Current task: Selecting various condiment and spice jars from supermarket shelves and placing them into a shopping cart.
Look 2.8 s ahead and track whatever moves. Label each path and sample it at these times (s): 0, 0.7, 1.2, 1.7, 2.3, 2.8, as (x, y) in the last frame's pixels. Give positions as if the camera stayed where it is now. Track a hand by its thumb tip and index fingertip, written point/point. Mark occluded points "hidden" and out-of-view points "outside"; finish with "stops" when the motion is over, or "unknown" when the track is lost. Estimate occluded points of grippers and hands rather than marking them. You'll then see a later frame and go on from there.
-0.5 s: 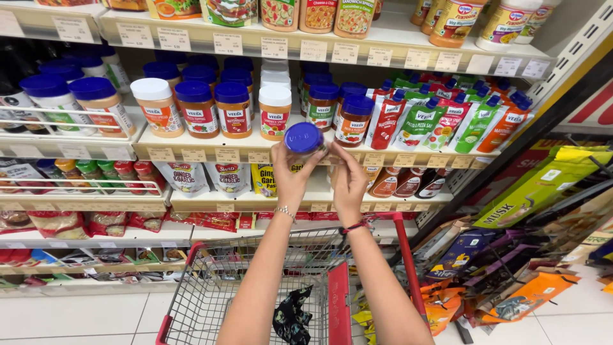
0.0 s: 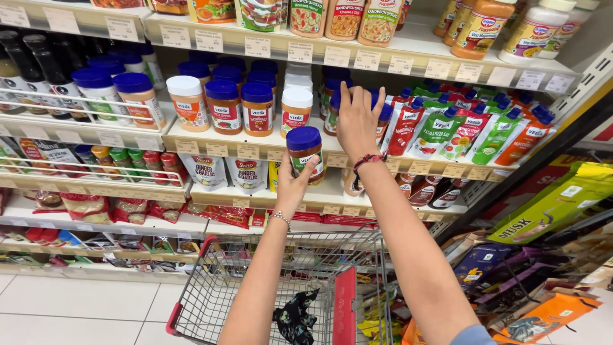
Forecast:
blue-lidded sauce jar: (306, 155) (254, 228) (227, 274) (232, 274) (219, 281) (219, 281)
blue-lidded sauce jar: (334, 113) (287, 217) (254, 284) (249, 274) hidden hidden
left hand: (315, 158)/(306, 145) (265, 236)/(248, 221) (228, 287)/(228, 269) (228, 284)/(234, 270) (256, 263)/(262, 250) (343, 127)/(351, 93)
right hand: (349, 113)/(344, 83) (280, 217)/(290, 191) (251, 291)/(250, 273) (254, 280)/(250, 270) (282, 260)/(281, 253) (376, 132)/(368, 110)

